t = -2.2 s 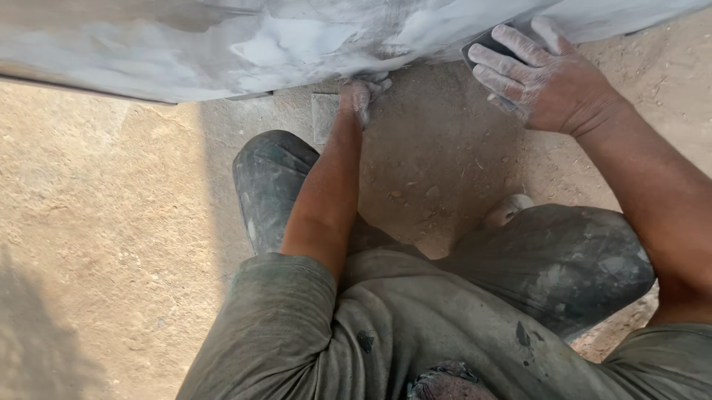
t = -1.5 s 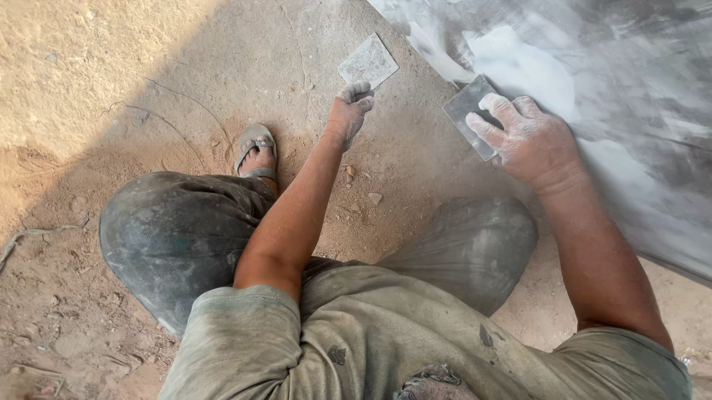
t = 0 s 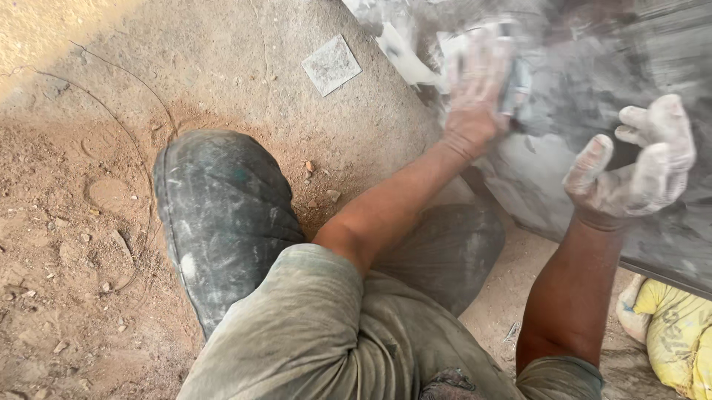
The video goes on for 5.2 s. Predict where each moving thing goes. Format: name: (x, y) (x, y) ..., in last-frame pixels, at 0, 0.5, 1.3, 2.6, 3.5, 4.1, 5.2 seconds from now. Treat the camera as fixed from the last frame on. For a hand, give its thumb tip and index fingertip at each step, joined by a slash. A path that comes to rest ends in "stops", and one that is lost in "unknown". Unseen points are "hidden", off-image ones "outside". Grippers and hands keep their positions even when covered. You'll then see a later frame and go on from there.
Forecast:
dark sandpaper sheet: (504, 73) (490, 81) (506, 84) hidden hidden hidden (429, 75)
left hand: (523, 93)/(500, 41) (489, 98)/(456, 63) (501, 104)/(487, 63) (423, 97)/(417, 105) (445, 89)/(425, 95) (443, 88)/(420, 88) (392, 33)/(396, 49)
right hand: (588, 151)/(627, 154) (542, 136)/(548, 133) (541, 140)/(540, 130) (573, 109)/(565, 91) (501, 156)/(517, 139) (507, 150)/(514, 131) (508, 148)/(511, 129)

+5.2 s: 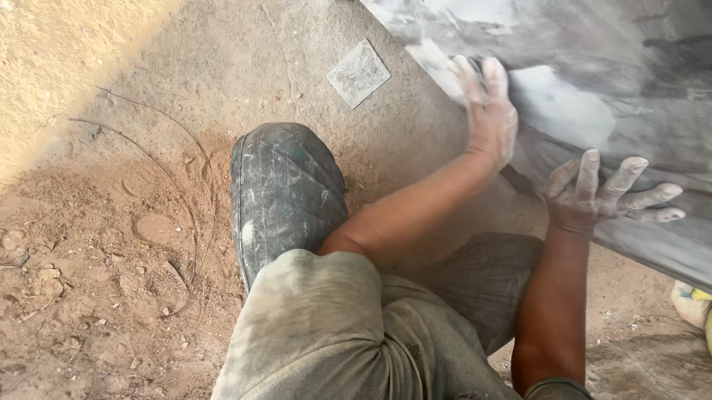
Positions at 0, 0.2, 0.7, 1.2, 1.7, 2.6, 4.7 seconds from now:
dark sandpaper sheet: (478, 73) (404, 43) (451, 63) (473, 79) (423, 51) (420, 41) (356, 4)
left hand: (435, 30)/(435, 40) (446, 44)/(428, 45) (427, 52)/(427, 61) (414, 38)/(416, 49) (431, 37)/(414, 45) (436, 47)/(421, 41) (358, 32)/(378, 29)
right hand: (577, 157)/(585, 142) (573, 155)/(582, 137) (575, 159)/(583, 144) (571, 147)/(579, 135) (484, 166)/(479, 146) (474, 160)/(466, 146) unknown

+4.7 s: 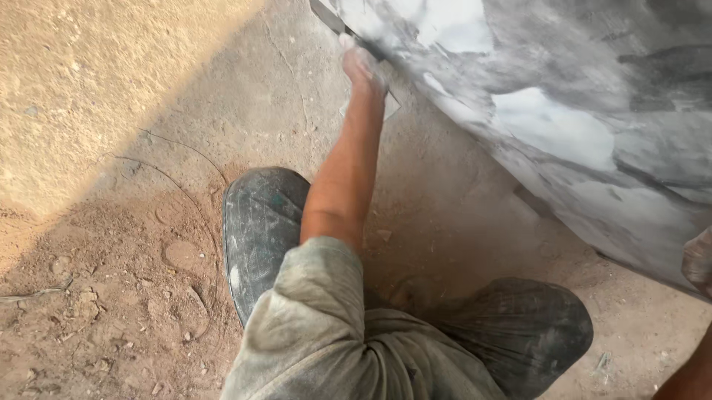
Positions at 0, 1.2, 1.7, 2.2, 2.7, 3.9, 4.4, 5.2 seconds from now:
dark sandpaper sheet: (370, 50) hidden hidden (420, 76) hidden (348, 15) outside outside
left hand: (373, 74)/(392, 70) (550, 213)/(556, 215) (477, 142)/(485, 140) (395, 54)/(389, 60) (364, 27)/(359, 29) (344, 6)/(330, 5) outside outside

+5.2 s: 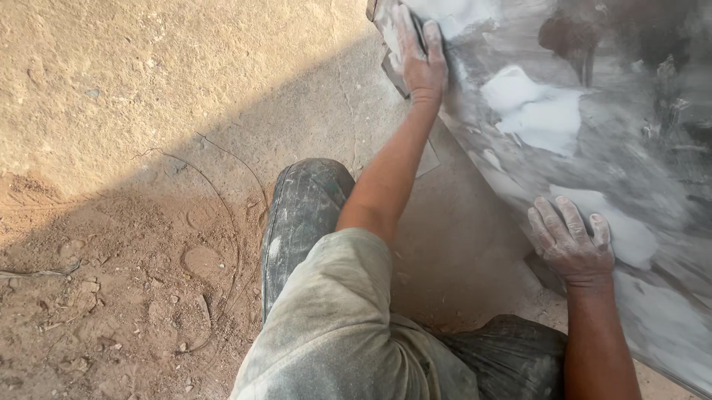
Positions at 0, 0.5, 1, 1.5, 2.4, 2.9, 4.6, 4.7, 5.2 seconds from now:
dark sandpaper sheet: (419, 32) hidden hidden hidden (405, 2) outside (391, 62) (376, 71) (407, 112)
pale square scraper plate: (425, 159) (425, 159) (425, 159) (425, 159) (425, 159) (425, 159) (425, 159) (425, 159) (484, 247)
left hand: (432, 31)/(407, 19) (395, 3)/(383, 14) outside/(389, 20) (393, 16)/(396, 31) (403, 16)/outside (505, 18)/outside (400, 73)/(387, 50) (361, 78)/(365, 49) (409, 117)/(416, 121)
right hand: (537, 224)/(538, 211) (528, 219)/(526, 208) (440, 170)/(439, 151) (411, 141)/(414, 122) (388, 164)/(390, 155) (387, 178)/(389, 168) (384, 196)/(381, 182) (389, 182)/(388, 168) (472, 241)/(478, 219)

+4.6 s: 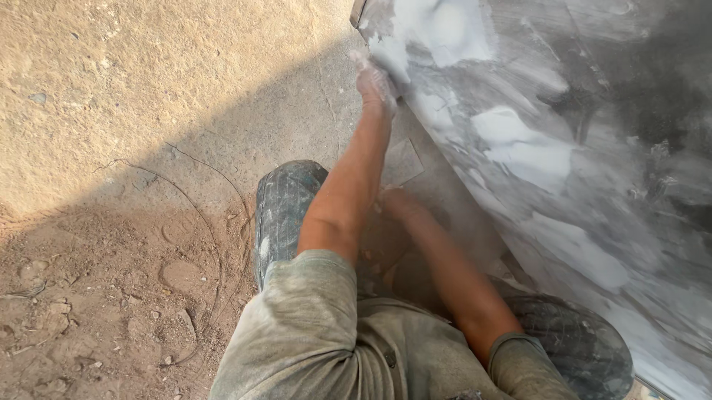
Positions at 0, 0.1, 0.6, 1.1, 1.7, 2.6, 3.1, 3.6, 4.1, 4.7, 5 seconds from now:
dark sandpaper sheet: (380, 73) (363, 78) (395, 117) (383, 93) (356, 69) (294, 51) (269, 76) (302, 74) (289, 77) (304, 86) (323, 72)
pale square scraper plate: (400, 162) (400, 162) (496, 264) (445, 192) (394, 174) (391, 126) (383, 112) (406, 136) (404, 126) (387, 92) (385, 90)
left hand: (390, 86)/(376, 59) (348, 85)/(351, 54) (398, 124)/(403, 126) (388, 99)/(390, 94) (360, 64)/(350, 56) (292, 57)/(285, 47) (268, 76)/(264, 69) (296, 77)/(297, 75) (285, 82)/(287, 80) (304, 89)/(301, 87) (322, 80)/(323, 81)
right hand: (373, 206)/(369, 191) (378, 193)/(376, 178) (462, 260)/(467, 235) (420, 198)/(429, 170) (382, 174)/(384, 165) (388, 120)/(389, 114) (372, 113)/(372, 112) (409, 130)/(399, 118) (404, 114)/(398, 106) (390, 87)/(391, 81) (390, 96)/(392, 91)

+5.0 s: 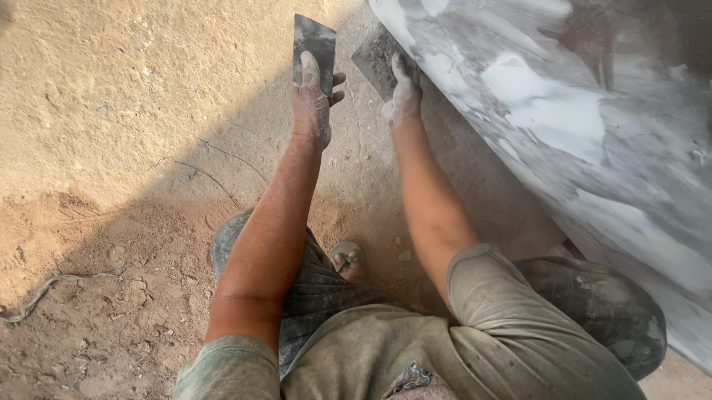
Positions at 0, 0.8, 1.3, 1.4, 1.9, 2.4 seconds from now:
dark sandpaper sheet: (314, 53) (398, 60) (514, 196) (528, 210) (544, 218) (508, 198)
pale square scraper plate: (383, 62) (479, 201) (571, 317) (580, 312) (503, 311) (557, 284)
left hand: (309, 62)/(321, 63) (376, 58)/(404, 53) (501, 181)/(517, 186) (519, 193)/(536, 198) (541, 195)/(561, 210) (506, 185)/(511, 191)
right hand: (403, 69)/(408, 63) (487, 204)/(487, 197) (584, 324)/(592, 309) (592, 329)/(597, 326) (512, 314)/(521, 301) (560, 308)/(555, 300)

